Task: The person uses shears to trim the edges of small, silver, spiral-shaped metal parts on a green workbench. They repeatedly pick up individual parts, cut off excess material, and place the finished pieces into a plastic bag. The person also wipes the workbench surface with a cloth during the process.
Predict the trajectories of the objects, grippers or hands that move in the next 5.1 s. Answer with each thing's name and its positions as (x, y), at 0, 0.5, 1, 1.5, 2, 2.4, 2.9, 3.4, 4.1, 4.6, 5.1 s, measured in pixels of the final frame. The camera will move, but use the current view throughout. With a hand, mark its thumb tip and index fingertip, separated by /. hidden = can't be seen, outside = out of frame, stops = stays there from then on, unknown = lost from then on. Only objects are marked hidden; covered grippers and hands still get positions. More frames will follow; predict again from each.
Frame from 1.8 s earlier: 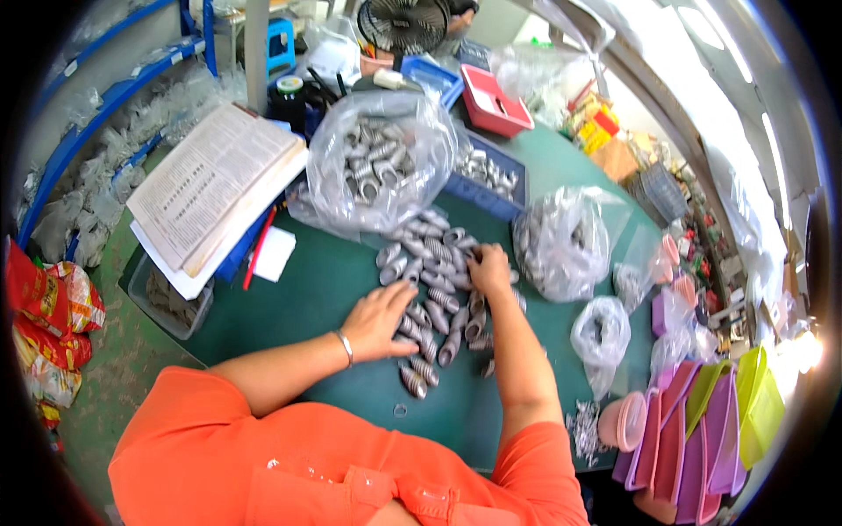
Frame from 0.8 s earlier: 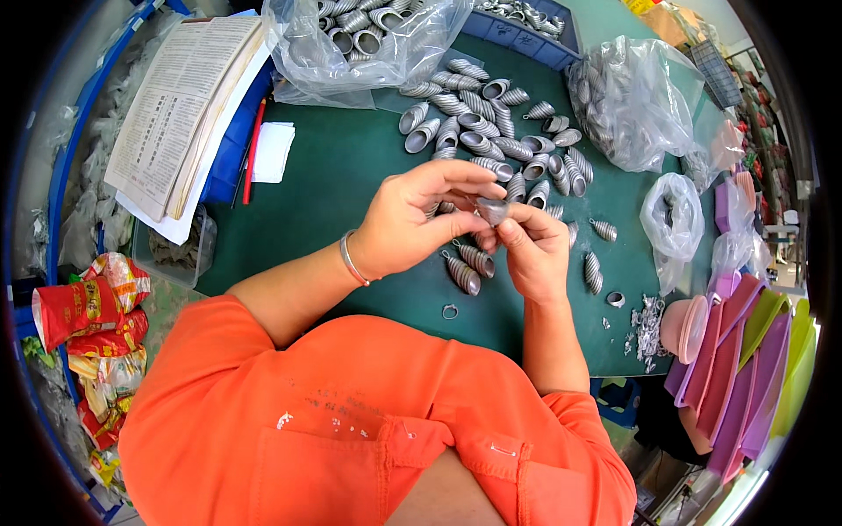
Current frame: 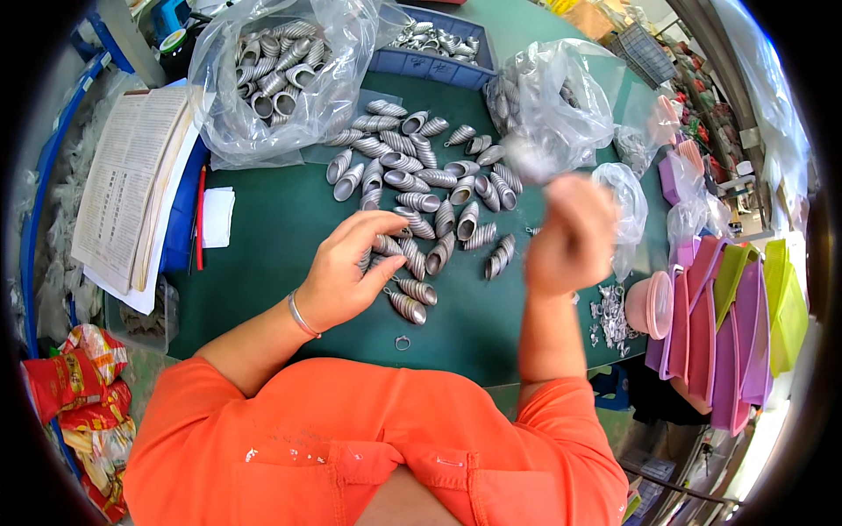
pile of silver spiral metal parts: (418, 191) (411, 193) (411, 205) (411, 205) (411, 205) (408, 201) (410, 217) (412, 219) (405, 204) (431, 195) (402, 226)
left hand: (396, 262)/(405, 228) (393, 285)/(388, 215) (389, 299)/(382, 223) (389, 299)/(383, 224) unknown
right hand: (560, 188)/(558, 180) (405, 205)/(407, 173) (428, 166)/(432, 155) (470, 172)/(480, 143) (481, 132)/(488, 115) (377, 142)/(381, 111) (446, 227)/(454, 183) (413, 282)/(423, 211) (385, 214)/(398, 186) (446, 202)/(459, 166) (407, 339)/(408, 268)

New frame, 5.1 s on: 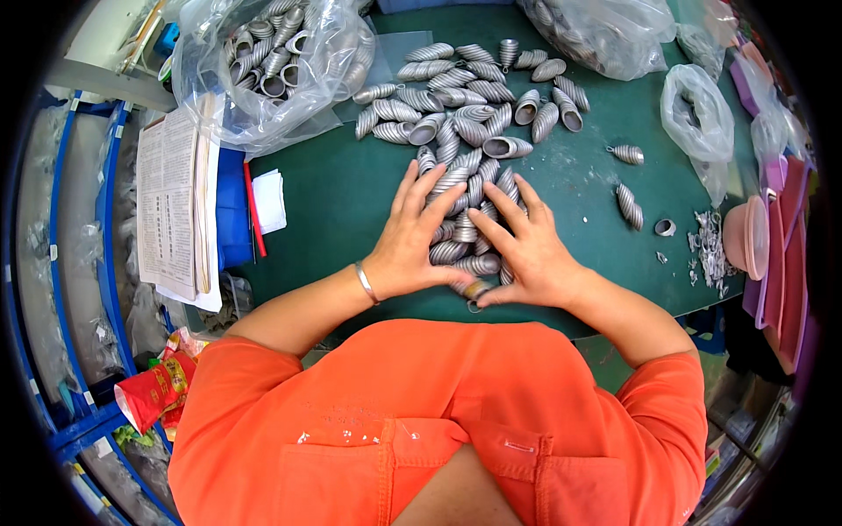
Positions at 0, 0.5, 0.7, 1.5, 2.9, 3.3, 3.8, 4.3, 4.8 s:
pile of silver spiral metal parts: (464, 164) (466, 146) (471, 129) (471, 133) (457, 131) (457, 131) (457, 131) (457, 131) (472, 123)
yellow-stained spiral metal part: (471, 287) hidden hidden hidden hidden hidden (475, 240) (541, 181) hidden
left hand: (467, 269)/(455, 178) (427, 164)/(442, 135) (433, 133)/(441, 98) (468, 193)/(447, 134) (416, 225)/(425, 198) (403, 255)/(398, 227) (465, 280)/(466, 222) (452, 211)/(452, 181) (459, 232)/(464, 173)
right hand: (490, 288)/(478, 210) (451, 212)/(464, 171) (448, 176)/(459, 144) (491, 222)/(497, 162) (499, 264)/(478, 228) (454, 251)/(447, 220) (477, 261)/(474, 214) (522, 184)/(534, 151) (503, 250)/(510, 168)

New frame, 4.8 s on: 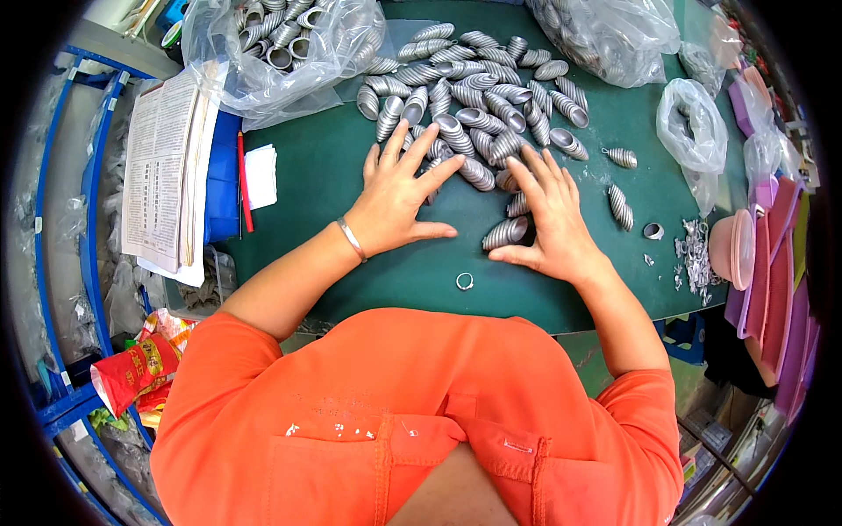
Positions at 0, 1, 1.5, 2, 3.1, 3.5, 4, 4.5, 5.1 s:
pile of silver spiral metal parts: (476, 112) (478, 94) (478, 94) (478, 94) (478, 94) (478, 94) (475, 117) (481, 129) (469, 125)
yellow-stained spiral metal part: hidden hidden hidden (467, 205) hidden hidden (466, 226) stops
silver spiral metal part: hidden (405, 11) (405, 11) (405, 11) (405, 11) (405, 11) (440, 35) (472, 59) (470, 195)
left hand: (452, 220)/(462, 161) (449, 204)/(452, 166) (447, 189)/(437, 157) (444, 172)/(441, 135) (468, 184)/(446, 195) (467, 153)/(455, 149) (421, 25)/(412, 2) (464, 68)/(453, 37) (467, 175)/(460, 191)
right hand: (495, 241)/(509, 159) (485, 214)/(490, 169) (620, 133)/(643, 111) (509, 212)/(513, 170) (450, 213)/(464, 212) (470, 198)/(490, 182) (475, 194)/(474, 145) (526, 132)/(527, 105) (484, 189)/(473, 203)

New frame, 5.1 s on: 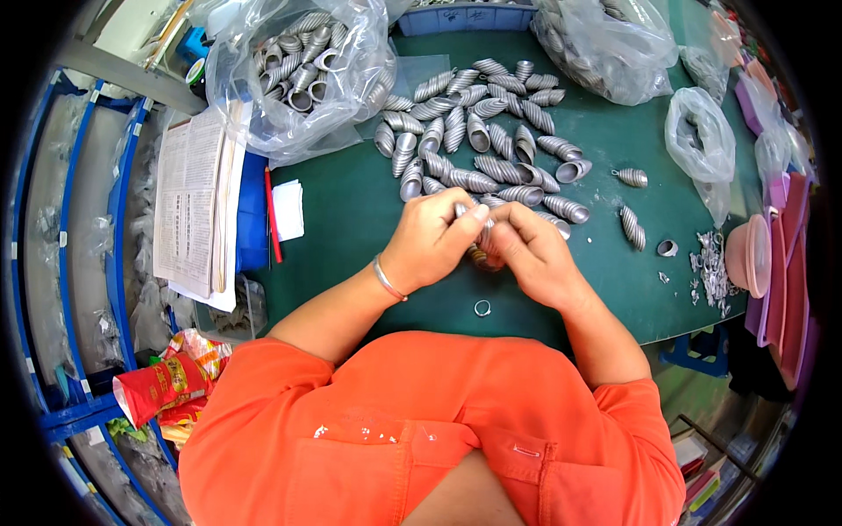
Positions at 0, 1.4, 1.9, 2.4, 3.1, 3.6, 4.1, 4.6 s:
pile of silver spiral metal parts: (480, 138) (480, 138) (480, 138) (477, 161) (486, 170) (480, 149) (471, 143) (475, 141)
silver spiral metal part: (479, 227) (490, 283) hidden hidden hidden hidden hidden hidden
left hand: (477, 208)/(472, 223) (492, 255)/(474, 260) (464, 192)/(464, 167) (461, 224)/(445, 155) (467, 273)/(478, 215) (455, 173)/(460, 155) (422, 96)/(458, 63) (474, 220)/(470, 171)
right hand: (493, 220)/(485, 234) (473, 306)/(481, 301) (624, 186)/(624, 171) (559, 196)/(561, 154) (505, 255)/(510, 216) (477, 187)/(481, 156) (439, 114)/(443, 81) (502, 206)/(501, 176)

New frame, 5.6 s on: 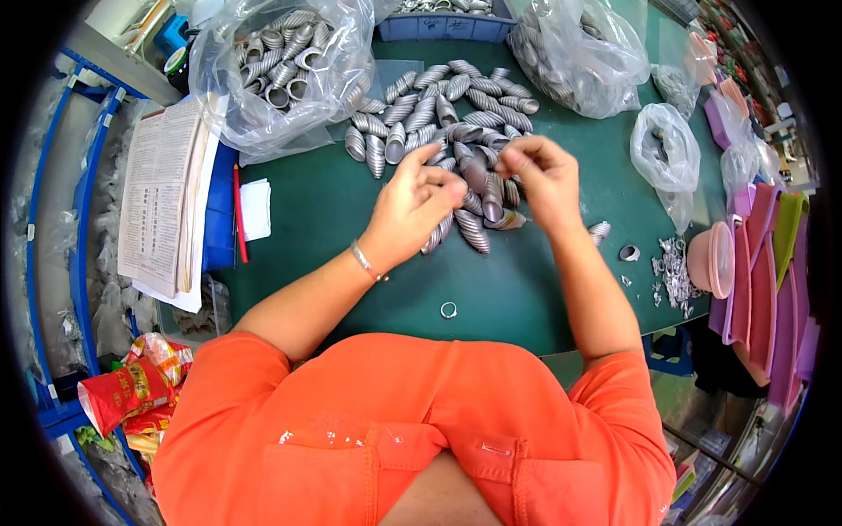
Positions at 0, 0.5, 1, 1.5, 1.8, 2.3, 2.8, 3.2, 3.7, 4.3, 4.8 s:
short hollow metal stub: (629, 252) (629, 252) (629, 252) (629, 252) (629, 252) (631, 249) (632, 246) (598, 232) hidden hidden hidden
silver spiral metal part: hidden (479, 179) (474, 197) (462, 224) (465, 256) (398, 174) hidden hidden hidden hidden hidden
silver spiral metal part: hidden hidden hidden hidden hidden hidden hidden hidden (482, 207) (471, 202) (461, 197)
left hand: (461, 206)/(453, 164) (465, 195)/(472, 163) (475, 215)/(470, 189) (477, 223)/(455, 226) (478, 257)/(453, 258) (407, 200)/(395, 150) (429, 199)/(434, 188) (472, 232)/(479, 225) (471, 225)/(479, 199) (455, 193)/(454, 184) (465, 214)/(458, 211)
right hand: (506, 151)/(504, 149) (481, 191)/(487, 167) (488, 204)/(487, 177) (459, 249)/(464, 232) (454, 285)/(461, 268) (599, 236)/(601, 231) (625, 251)/(631, 240) (617, 234)/(596, 232) (553, 177)/(540, 174) (494, 170)/(502, 140) (476, 205)/(464, 201)

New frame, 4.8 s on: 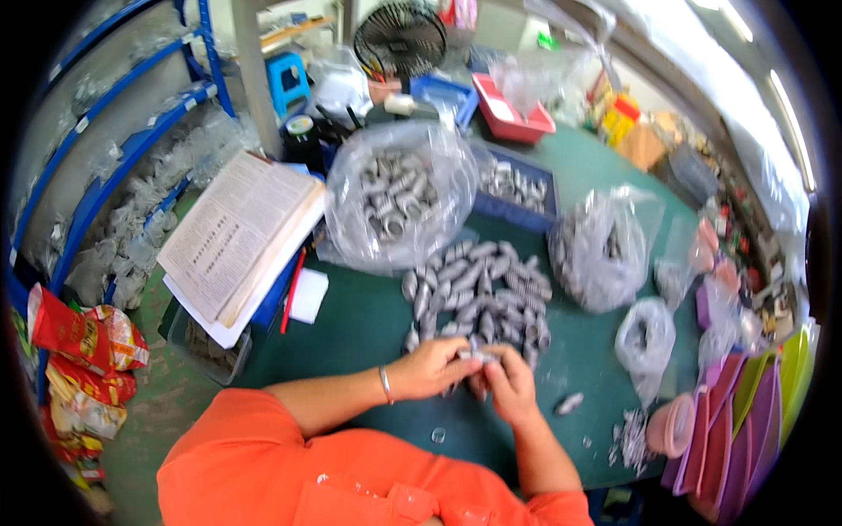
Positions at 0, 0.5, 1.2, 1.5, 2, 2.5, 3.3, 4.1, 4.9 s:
thin metal ring: (438, 435) (438, 435) (440, 430) (463, 408) (554, 394) (554, 394) (554, 394) (554, 394) hidden
silver spiral metal part: hidden hidden hidden hidden (388, 354) (297, 392) (305, 397) stops
left hand: (477, 367)/(470, 363) (455, 373)/(453, 349) (431, 436)/(440, 423) (458, 405)/(459, 400) (390, 338)/(391, 340) (298, 387)/(302, 377) (303, 389)/(305, 383) stops
right hand: (485, 362)/(476, 357) (520, 382)/(523, 376) (508, 371)/(508, 358) (473, 405)/(473, 398) (510, 387)/(514, 371) (505, 433)/(507, 428) (528, 374)/(533, 359) (652, 326)/(662, 317) (510, 364)/(520, 348)

